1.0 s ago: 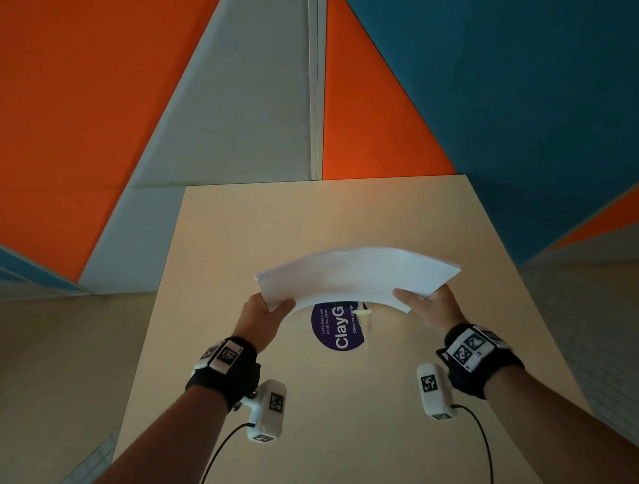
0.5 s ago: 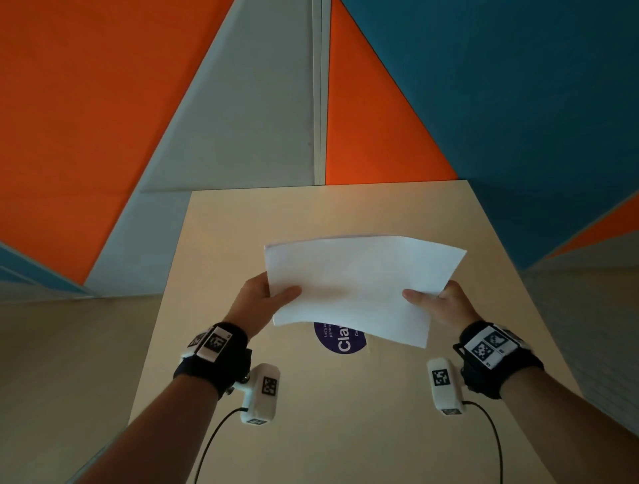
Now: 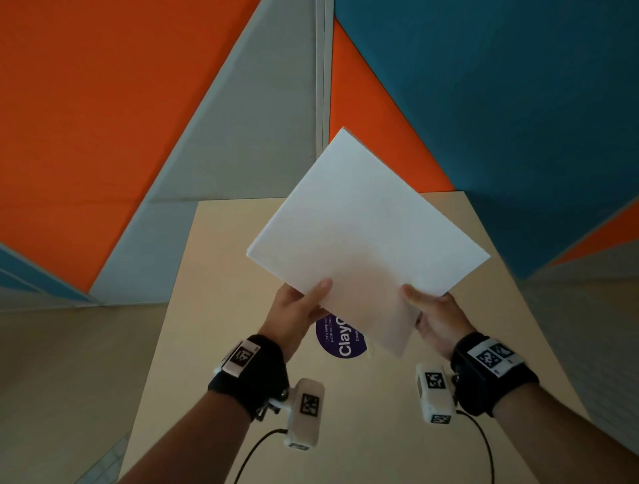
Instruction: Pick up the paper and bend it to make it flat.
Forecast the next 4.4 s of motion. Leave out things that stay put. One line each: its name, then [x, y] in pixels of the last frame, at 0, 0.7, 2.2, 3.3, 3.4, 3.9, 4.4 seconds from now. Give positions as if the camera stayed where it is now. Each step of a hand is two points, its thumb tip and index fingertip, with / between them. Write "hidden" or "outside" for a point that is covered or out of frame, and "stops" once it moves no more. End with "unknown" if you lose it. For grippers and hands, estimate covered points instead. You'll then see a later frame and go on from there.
stack of white paper: [366, 240] [357, 282] [349, 291] [345, 340] stops
left hand: [330, 283]/[334, 270] [307, 279]/[318, 283] [299, 327]/[302, 306] [303, 370]/[295, 359] [302, 370]/[290, 354] [296, 362]/[288, 356] [293, 358]/[288, 354]
right hand: [403, 289]/[393, 292] [396, 282]/[395, 268] [383, 321]/[384, 313] [379, 363]/[400, 340] [379, 363]/[402, 339] [384, 363]/[402, 345] [378, 364]/[398, 348]

